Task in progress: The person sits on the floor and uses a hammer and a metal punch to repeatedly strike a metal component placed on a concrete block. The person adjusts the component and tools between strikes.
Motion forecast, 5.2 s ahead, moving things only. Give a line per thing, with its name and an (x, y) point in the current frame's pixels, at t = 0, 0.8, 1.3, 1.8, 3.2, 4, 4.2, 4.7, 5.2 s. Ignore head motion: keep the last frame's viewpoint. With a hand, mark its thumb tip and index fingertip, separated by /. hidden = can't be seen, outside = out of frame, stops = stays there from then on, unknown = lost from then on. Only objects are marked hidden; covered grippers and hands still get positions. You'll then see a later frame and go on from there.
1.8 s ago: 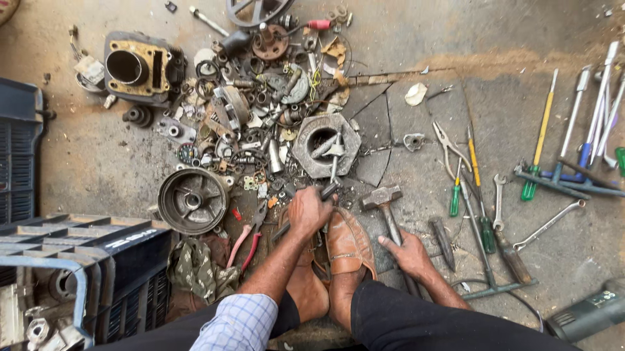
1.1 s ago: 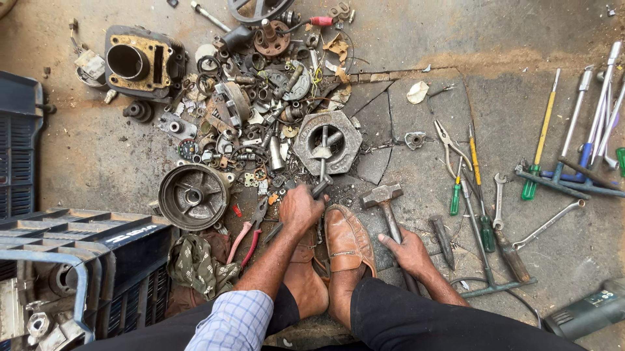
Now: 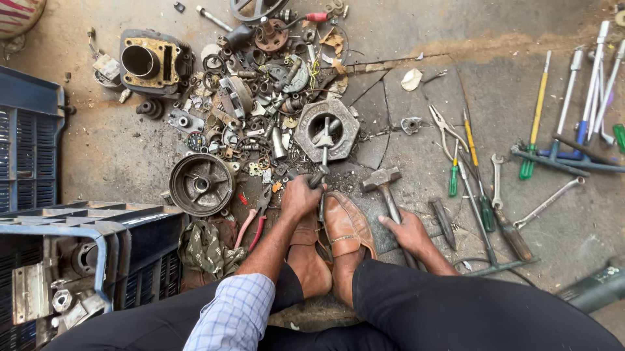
steel punch with mushroomed head: (306, 191) (308, 161) (337, 99) (334, 102) (318, 119) (314, 163) (309, 160) (296, 116) (315, 117)
left hand: (326, 185)/(317, 182) (323, 160)/(318, 166) (359, 97)/(347, 117) (356, 98)/(342, 120) (338, 112)/(325, 120) (323, 164)/(320, 143) (319, 161)/(314, 143) (322, 107)/(320, 122) (337, 99)/(339, 112)
right hand: (381, 218)/(389, 222) (382, 218)/(389, 220) (383, 218)/(391, 222) (383, 219)/(391, 222) (333, 150)/(334, 124) (338, 147)/(338, 126) (339, 148)/(341, 127) (358, 182)/(363, 171) (360, 187)/(365, 173)

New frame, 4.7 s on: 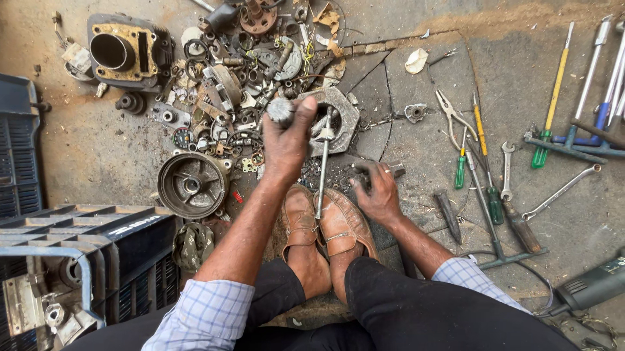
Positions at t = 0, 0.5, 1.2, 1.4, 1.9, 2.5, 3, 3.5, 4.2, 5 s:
sledge hammer with dark metal handle: (397, 220) (397, 220) (397, 220) (397, 220) (397, 217) (437, 169) (453, 183) (392, 158) (593, 196) (429, 198)
steel punch with mushroomed head: (284, 119) (305, 119) (316, 124) (325, 134) (330, 137) (338, 141) (335, 135) (324, 130) (327, 135) (235, 116)
left hand: (312, 109)/(311, 124) (328, 99)/(331, 113) (337, 104)/(335, 124) (351, 114)/(339, 134) (356, 124)/(344, 134) (357, 130)/(353, 129) (350, 129)/(348, 129) (344, 128)/(340, 127) (340, 132)/(335, 133) (261, 101)/(254, 116)
right hand: (354, 181)/(360, 169) (356, 186)/(362, 171) (358, 189)/(364, 173) (376, 192)/(390, 179) (390, 212)/(399, 202) (454, 194)/(450, 174) (488, 203)/(469, 197) (437, 174)/(437, 179) (520, 201)/(521, 175) (424, 207)/(430, 215)

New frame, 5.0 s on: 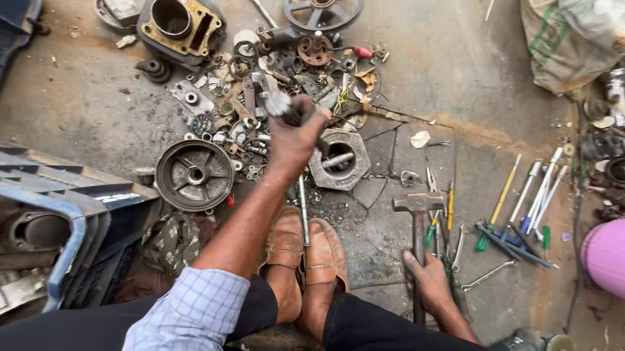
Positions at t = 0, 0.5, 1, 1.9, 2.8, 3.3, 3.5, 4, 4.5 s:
sledge hammer with dark metal handle: (419, 246) (384, 247) (387, 247) (387, 252) (390, 253) (406, 244) (454, 203) (440, 186) (457, 187)
steel punch with mushroomed head: (295, 120) (266, 213) (284, 216) (299, 221) (340, 147) (344, 144) (348, 148) (356, 149) (346, 145)
steel shaft with aluminium fork piece: (302, 198) (302, 198) (297, 189) (330, 184) (333, 198) stops
left hand: (324, 116)/(313, 127) (303, 202)/(290, 201) (308, 204)/(298, 205) (330, 206)/(317, 207) (364, 140)/(355, 148) (368, 143)/(362, 152) (375, 147)/(365, 155) (373, 153)/(369, 155) (364, 151)/(358, 155)
right hand: (407, 252)/(408, 260) (370, 253)/(375, 262) (373, 255)/(380, 263) (374, 257)/(381, 266) (376, 256)/(382, 264) (390, 254)/(395, 259) (448, 228)/(439, 223) (440, 199)/(440, 204) (458, 204)/(444, 212)

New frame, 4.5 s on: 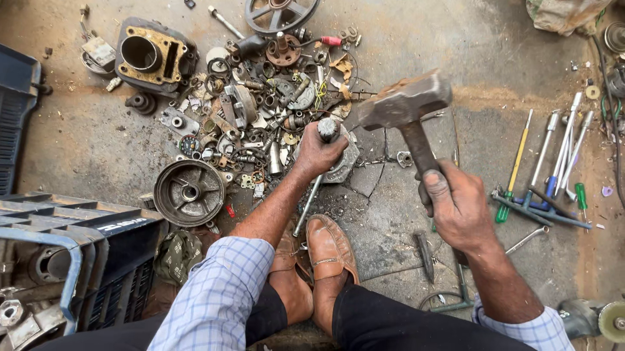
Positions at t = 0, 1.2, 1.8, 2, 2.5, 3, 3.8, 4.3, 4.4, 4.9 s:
sledge hammer with dark metal handle: (424, 158) (392, 174) (414, 178) (416, 177) (412, 179) (391, 195) (385, 228) (378, 234) stops
steel punch with mushroomed head: (325, 136) (318, 145) (328, 158) (322, 148) (308, 143) (304, 141) (290, 200) (293, 198) (290, 203) (292, 204)
steel shaft with aluminium fork piece: (314, 189) (314, 189) (314, 189) (314, 189) (314, 189) (314, 189) (325, 177) (329, 172) stops
left hand: (345, 138)/(339, 143) (342, 144)/(339, 142) (346, 150)/(343, 155) (345, 143)/(338, 153) (325, 143)/(319, 151) (324, 140)/(314, 148) (320, 199)/(313, 196) (324, 192)/(315, 191) (327, 198)/(312, 197) (313, 198)/(312, 197)
right hand: (429, 176)/(424, 186) (399, 187)/(405, 194) (418, 194)/(417, 207) (420, 194)/(419, 207) (417, 196)/(416, 209) (394, 199)/(393, 211) (386, 224)/(384, 238) (379, 232)/(378, 245) stops

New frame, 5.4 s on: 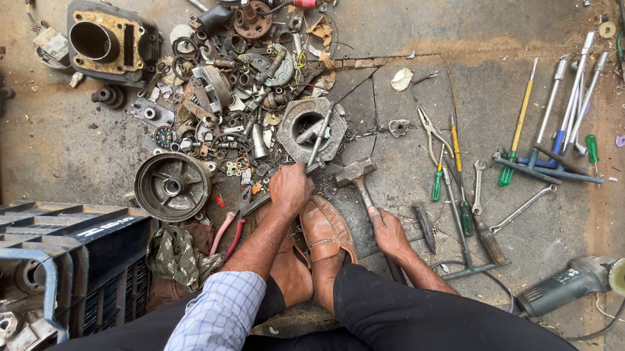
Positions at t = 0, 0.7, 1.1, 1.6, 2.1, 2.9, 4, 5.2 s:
steel punch with mushroomed head: (281, 190) (285, 175) (280, 147) (301, 111) (322, 119) (336, 129) (288, 112) (285, 135)
left hand: (306, 179)/(302, 175) (313, 171)/(299, 175) (295, 144)/(291, 158) (321, 90)/(321, 104) (348, 106)/(344, 117) (365, 115)/(349, 130) (295, 88)/(292, 101) (304, 131)/(294, 144)

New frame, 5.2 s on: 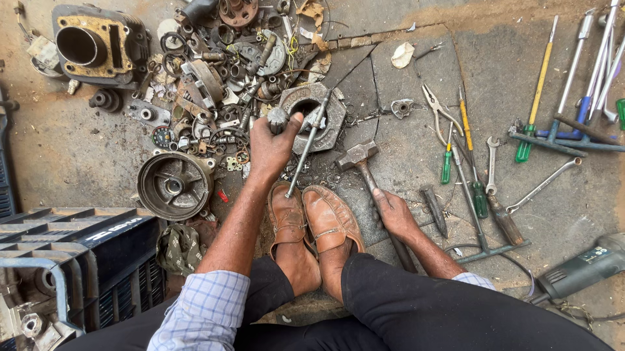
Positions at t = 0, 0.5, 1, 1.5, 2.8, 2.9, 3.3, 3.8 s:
steel punch with mushroomed head: (281, 124) (275, 190) (291, 172) (292, 171) (291, 94) (289, 90) (288, 91) (278, 91)
left hand: (300, 118)/(291, 132) (308, 171)/(302, 165) (312, 167)/(299, 160) (314, 164)/(300, 161) (312, 70)/(307, 90) (309, 71)/(304, 88) (308, 71)/(303, 90) (281, 61)/(282, 79)

